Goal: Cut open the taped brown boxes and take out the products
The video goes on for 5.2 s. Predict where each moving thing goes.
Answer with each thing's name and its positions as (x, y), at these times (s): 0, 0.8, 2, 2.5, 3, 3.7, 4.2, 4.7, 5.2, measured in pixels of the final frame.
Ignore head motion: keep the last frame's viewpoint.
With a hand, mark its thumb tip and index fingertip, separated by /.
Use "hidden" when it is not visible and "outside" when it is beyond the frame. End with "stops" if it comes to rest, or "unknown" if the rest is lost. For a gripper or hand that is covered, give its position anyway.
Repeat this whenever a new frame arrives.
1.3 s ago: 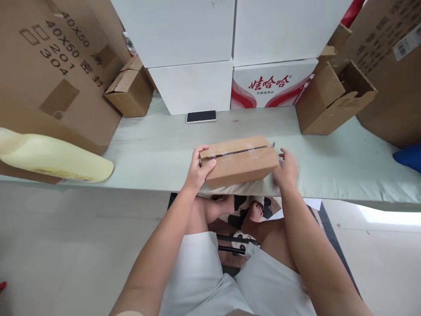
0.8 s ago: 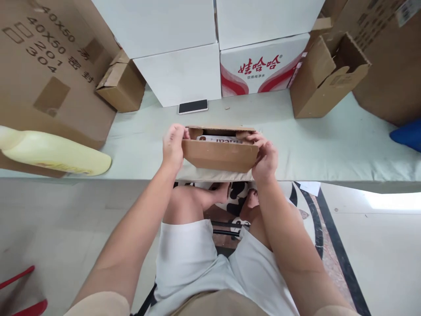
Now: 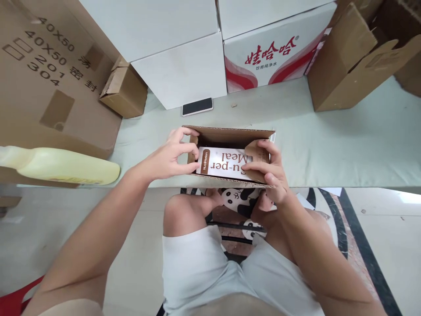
brown cardboard box: (234, 156) (231, 154) (215, 155) (216, 131) (261, 113) stops
white Su-per Meal product box: (224, 162) (230, 155) (211, 131) (157, 44) (195, 163) (193, 191) (206, 221) (177, 101) (335, 217)
left hand: (197, 165)/(195, 164) (220, 174)/(228, 154) (198, 154)/(196, 123) (151, 141)/(86, 43) (177, 181)/(179, 174) (210, 211)/(205, 191) (192, 232)/(197, 205) (162, 112)/(169, 117) (169, 162)/(180, 167)
right hand: (265, 176)/(241, 170) (270, 168)/(247, 165) (235, 171)/(251, 120) (230, 149)/(261, 107) (273, 174)/(305, 143) (214, 203)/(224, 167) (224, 199)/(221, 179) (184, 109)/(191, 97) (379, 229)/(348, 194)

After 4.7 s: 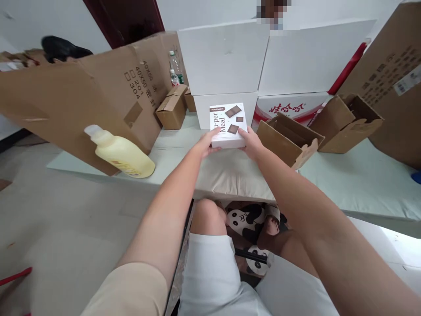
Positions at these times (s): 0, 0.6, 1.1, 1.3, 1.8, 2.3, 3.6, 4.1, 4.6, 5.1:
brown cardboard box: (289, 140) (289, 140) (289, 140) (289, 140) (289, 140) (289, 140) (312, 127) (333, 124) (267, 124) (267, 124)
white Su-per Meal product box: (228, 125) (348, 216) (350, 161) (351, 157) (338, 133) (322, 117) stops
empty open brown carton: (345, 124) (345, 124) (345, 124) (345, 124) (337, 102) hidden hidden hidden hidden hidden
left hand: (223, 129)/(222, 133) (213, 165)/(216, 171) (246, 153)/(248, 160) (244, 151)/(247, 158) (246, 148)/(250, 158) (247, 147)/(251, 157) (247, 150)/(257, 154) (251, 150)/(258, 156) (249, 150)/(256, 156) (235, 149)/(242, 155)
right hand: (237, 130)/(238, 124) (378, 225)/(353, 204) (334, 173)/(356, 166) (329, 168)/(343, 162) (325, 144)/(337, 137) (310, 126)/(322, 116) (361, 141)/(357, 145) (388, 131)/(384, 133) (337, 132)/(347, 122) (227, 137)/(225, 133)

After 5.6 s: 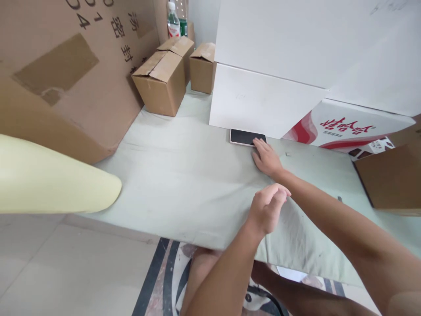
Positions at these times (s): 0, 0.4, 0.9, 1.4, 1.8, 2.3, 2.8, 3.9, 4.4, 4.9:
left hand: (282, 189)/(289, 199) (274, 182)/(282, 193) (273, 178)/(282, 188) (272, 178)/(282, 189) (272, 178)/(283, 189) (277, 178)/(288, 190) (272, 178)/(283, 190) (282, 188)/(267, 198) (282, 198)/(267, 200) (282, 198)/(267, 201)
right hand: (253, 154)/(250, 142) (261, 168)/(258, 157) (250, 149)/(260, 133) (249, 148)/(253, 134) (249, 147)/(251, 135) (240, 131)/(255, 128) (237, 133)/(254, 130) (253, 145)/(259, 137) (252, 145)/(255, 141) (249, 149)/(257, 138)

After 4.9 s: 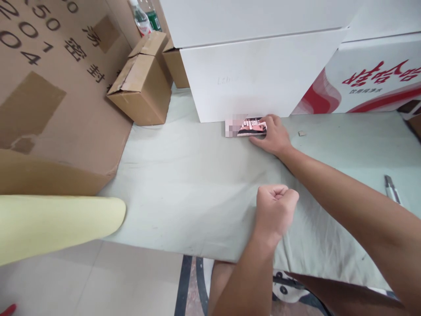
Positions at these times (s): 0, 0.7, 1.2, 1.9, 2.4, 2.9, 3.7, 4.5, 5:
brown cardboard box: (176, 65) (176, 65) (176, 65) (176, 65) (176, 65) (176, 65) (173, 94) (268, 182) (324, 200)
left hand: (295, 198)/(273, 206) (293, 198)/(273, 205) (293, 197)/(272, 205) (294, 197)/(271, 205) (256, 179)/(258, 188) (191, 187)/(211, 163) (156, 196)/(168, 219) (191, 197)/(188, 178) (294, 202)/(284, 170)
right hand: (251, 138)/(259, 123) (251, 137)/(259, 122) (248, 138)/(256, 122) (248, 138)/(257, 122) (290, 131)/(276, 121) (198, 238)/(184, 213) (169, 122)/(161, 101) (333, 217)/(323, 182) (379, 226)/(375, 204)

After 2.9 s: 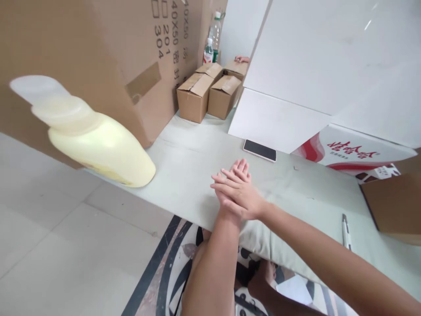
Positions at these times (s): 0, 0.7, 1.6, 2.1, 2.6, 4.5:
white utility knife: (346, 232) hidden hidden hidden hidden (402, 290)
brown cardboard box: (224, 97) (217, 107) (271, 185) (304, 215) (316, 226) (364, 247)
left hand: (224, 167)/(238, 158) (192, 166)/(200, 183) (233, 168)/(229, 158) (292, 193)/(289, 175) (325, 221)/(318, 199) (335, 242)/(321, 210)
right hand: (220, 202)/(209, 185) (212, 122)/(213, 107) (310, 215)/(309, 189) (336, 248)/(336, 233) (361, 249)/(353, 237) (393, 270)/(390, 261)

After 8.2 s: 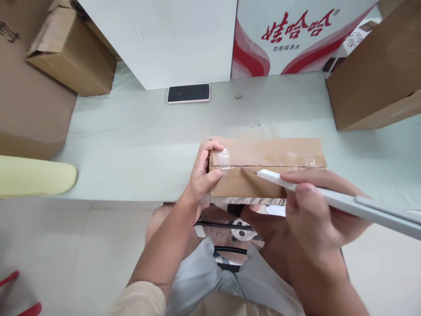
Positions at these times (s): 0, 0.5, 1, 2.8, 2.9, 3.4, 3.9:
white utility knife: (335, 198) (385, 187) (359, 177) (297, 145) stops
brown cardboard box: (266, 167) (271, 169) (271, 170) (251, 182) (250, 187) (278, 189) (278, 193)
yellow product box: hidden hidden hidden (246, 183) (250, 187) (275, 202) (252, 174)
left hand: (223, 174)/(221, 150) (221, 177)/(218, 154) (215, 179)/(217, 152) (175, 164)/(166, 153) (178, 185)/(154, 188) (300, 219)/(292, 215) (297, 219)/(276, 185)
right hand: (293, 187)/(277, 184) (418, 174)/(366, 183) (411, 175)/(377, 183) (306, 226)/(280, 196) (304, 236)/(290, 206) (279, 233)/(321, 215) (281, 228)/(321, 210)

